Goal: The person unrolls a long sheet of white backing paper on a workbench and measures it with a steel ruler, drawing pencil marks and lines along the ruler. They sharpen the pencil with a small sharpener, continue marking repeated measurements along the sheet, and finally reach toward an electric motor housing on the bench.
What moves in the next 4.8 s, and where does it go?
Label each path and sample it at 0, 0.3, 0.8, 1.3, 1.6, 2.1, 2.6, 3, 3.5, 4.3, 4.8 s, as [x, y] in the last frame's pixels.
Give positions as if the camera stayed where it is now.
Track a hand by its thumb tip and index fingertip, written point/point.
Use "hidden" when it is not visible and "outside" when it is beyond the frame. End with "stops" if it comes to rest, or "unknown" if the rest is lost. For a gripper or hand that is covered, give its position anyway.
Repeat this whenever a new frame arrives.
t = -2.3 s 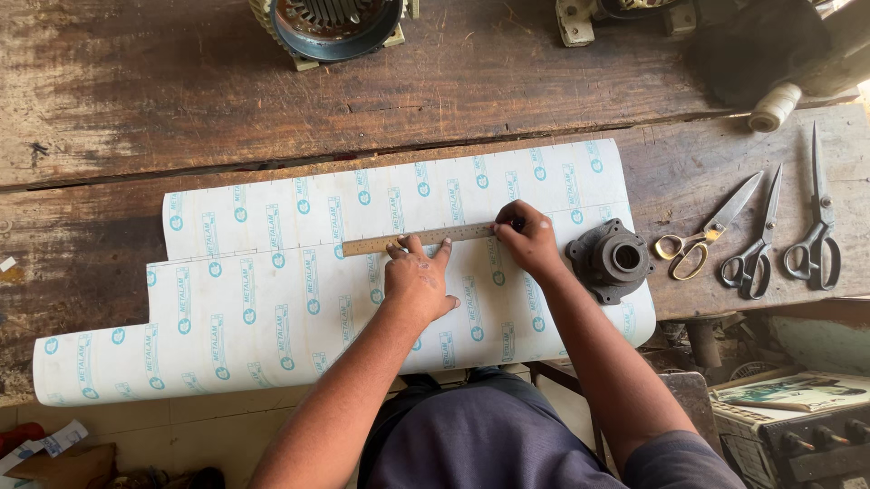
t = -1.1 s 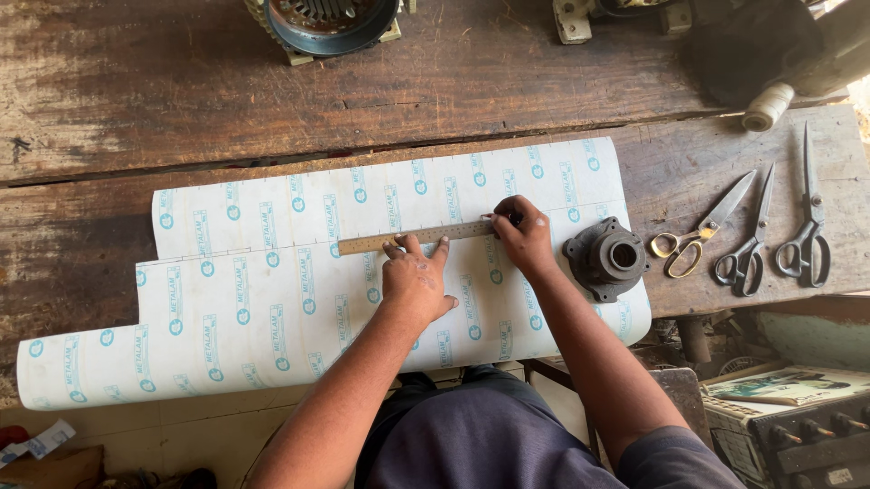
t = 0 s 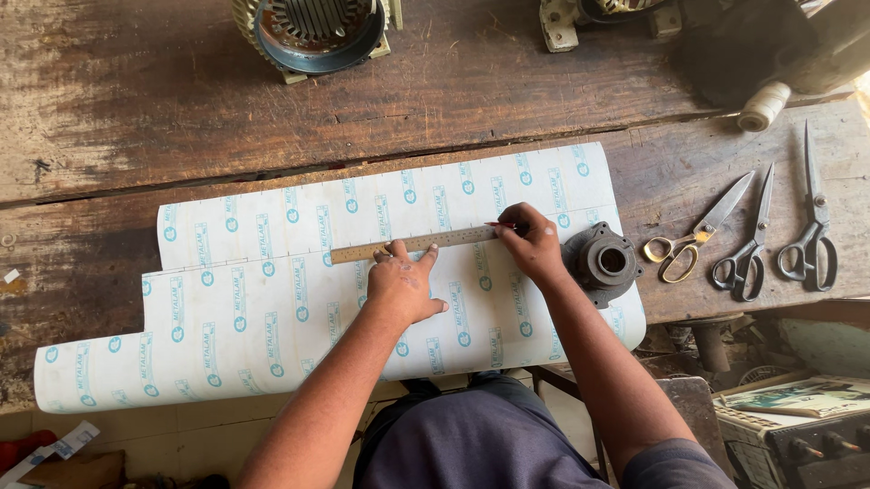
steel ruler: [421, 243] [422, 243] [422, 243] [422, 243] [421, 243] [420, 243] [420, 244] [420, 244] [426, 241] [462, 253] [463, 258]
short red pencil: [506, 225] [500, 231] [503, 229] [504, 228] [509, 229] [512, 224] [511, 224] [510, 220] [539, 245] [594, 232] [233, 283]
dark metal flanged hub: [601, 265] [601, 265] [601, 265] [601, 265] [601, 265] [601, 265] [601, 265] [601, 265] [601, 265] [561, 271] [247, 326]
left hand: [443, 311]/[430, 245] [443, 311]/[430, 246] [444, 311]/[430, 247] [443, 311]/[430, 246] [444, 311]/[430, 247] [444, 310]/[430, 246] [445, 310]/[430, 246] [445, 310]/[430, 246] [437, 312]/[432, 243] [474, 297]/[454, 259] [465, 292]/[452, 250]
right hand: [499, 229]/[501, 223] [495, 236]/[496, 230] [496, 234]/[499, 229] [498, 233]/[500, 228] [504, 235]/[505, 229] [509, 224]/[510, 221] [507, 224]/[508, 219] [508, 221]/[509, 218] [526, 269]/[531, 252] [554, 291]/[580, 236] [266, 346]/[230, 296]

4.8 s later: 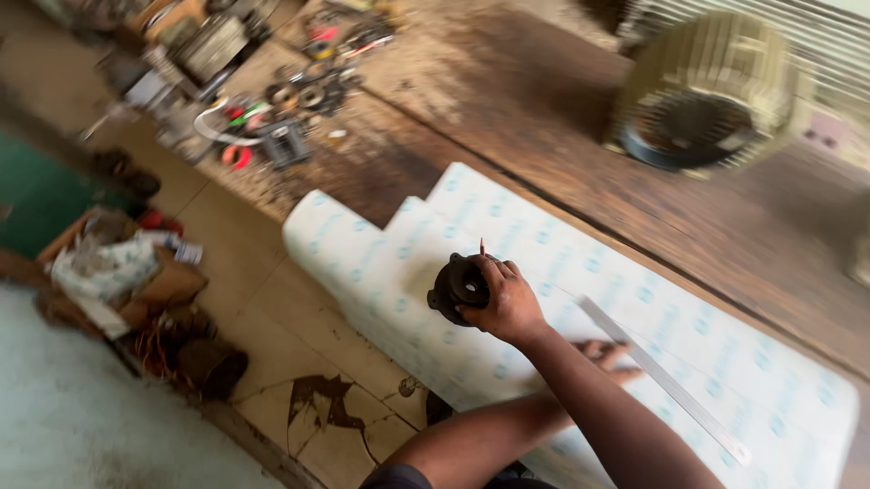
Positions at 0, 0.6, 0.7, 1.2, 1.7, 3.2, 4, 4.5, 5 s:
steel ruler: [663, 379] [651, 367] [650, 365] [673, 388] [773, 442] [799, 435] stops
short red pencil: [483, 251] [513, 286] [546, 311] [717, 447] [780, 459] [767, 447] stops
dark metal flanged hub: [464, 288] [420, 264] stops
left hand: [644, 408]/[654, 364] [618, 388]/[633, 358] [621, 386]/[634, 355] [639, 415]/[653, 381] [703, 454]/[713, 409] [713, 453]/[716, 396] [710, 454]/[710, 397] stops
right hand: [462, 313]/[472, 258] [506, 327]/[513, 300] [563, 357]/[571, 333] [677, 470]/[709, 444] [734, 477]/[768, 453] [718, 463]/[750, 436] [715, 464]/[744, 438] [720, 464]/[746, 437] [722, 460]/[746, 434]

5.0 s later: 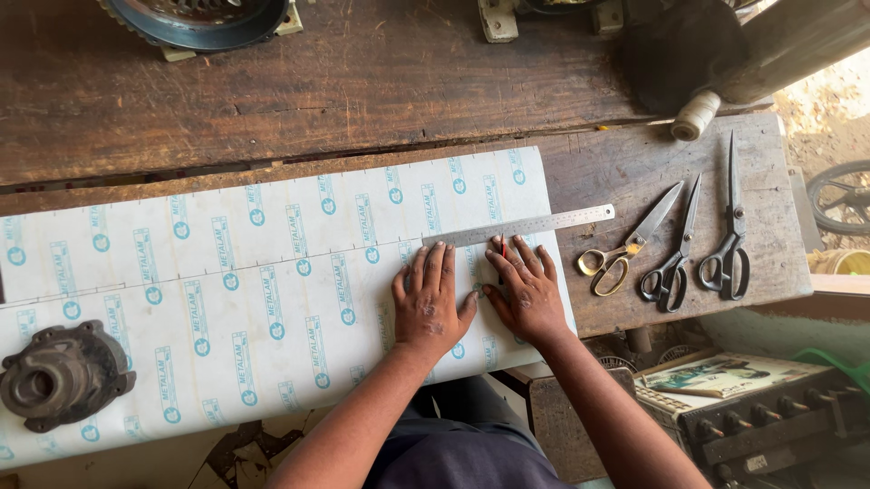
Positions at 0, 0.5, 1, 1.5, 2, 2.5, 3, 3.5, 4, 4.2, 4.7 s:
short red pencil: [504, 249] [511, 268] [461, 229] [464, 231] [464, 235] [459, 231] [486, 234] [485, 231] [481, 229] [479, 228] [508, 231]
right hand: [488, 287]/[491, 253] [500, 271]/[508, 251] [460, 232]/[456, 224] [457, 233]/[458, 226] [458, 236]/[458, 228] [457, 232]/[457, 226] [480, 235]/[481, 230] [477, 232]/[480, 227] [476, 230]/[478, 224] [478, 231]/[478, 223] [503, 233]/[502, 228]

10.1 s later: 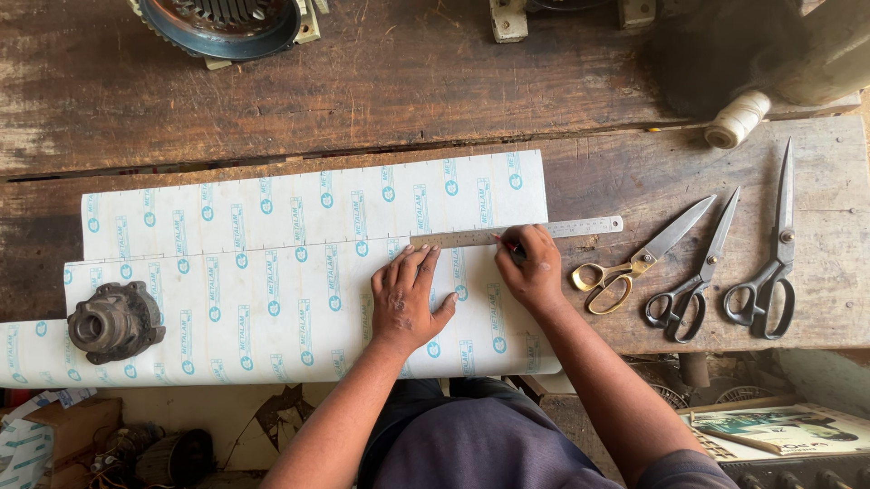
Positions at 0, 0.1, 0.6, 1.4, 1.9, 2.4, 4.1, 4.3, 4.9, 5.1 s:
short red pencil: [507, 240] [507, 241] [517, 235] [513, 229] [534, 237] [523, 239] [540, 230] stops
right hand: [502, 246]/[507, 243] [504, 247]/[508, 245] [512, 233]/[519, 231] [511, 229]/[516, 229] [532, 236]/[536, 232] [520, 243]/[524, 238] [534, 230]/[538, 227] [534, 228]/[538, 226] [534, 230]/[537, 226] [540, 225]/[543, 221]

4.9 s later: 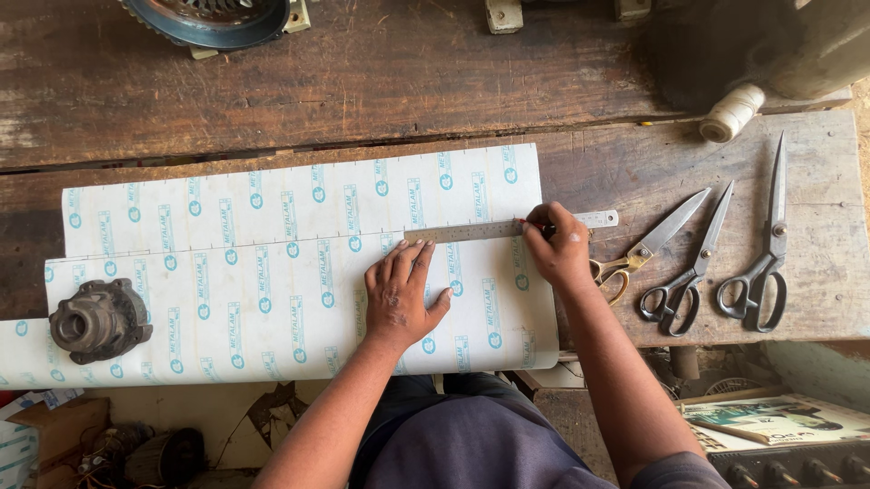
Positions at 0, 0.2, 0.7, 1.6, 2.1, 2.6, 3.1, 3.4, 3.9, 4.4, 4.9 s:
steel ruler: [511, 228] [511, 229] [511, 229] [511, 228] [511, 228] [511, 228] [510, 228] [510, 228] [511, 227] [492, 255] [396, 261]
short red pencil: [534, 224] [536, 218] [546, 230] [546, 231] [557, 230] [557, 222] [553, 219] [556, 221] [568, 207] [487, 256] hidden
left hand: [446, 290]/[428, 244] [446, 290]/[428, 244] [445, 291]/[427, 245] [444, 290]/[425, 245] [444, 290]/[426, 245] [444, 291]/[426, 245] [445, 290]/[426, 245] [446, 290]/[426, 245] [446, 290]/[427, 244] [443, 288]/[428, 261] [355, 305]/[340, 270]
right hand: [530, 224]/[533, 221] [535, 219]/[538, 216] [540, 233]/[544, 228] [541, 234]/[547, 228] [555, 228]/[558, 226] [554, 222]/[557, 217] [552, 221]/[556, 217] [552, 220]/[555, 216] [565, 216]/[566, 208] [482, 284]/[479, 261] [410, 286]/[413, 256]

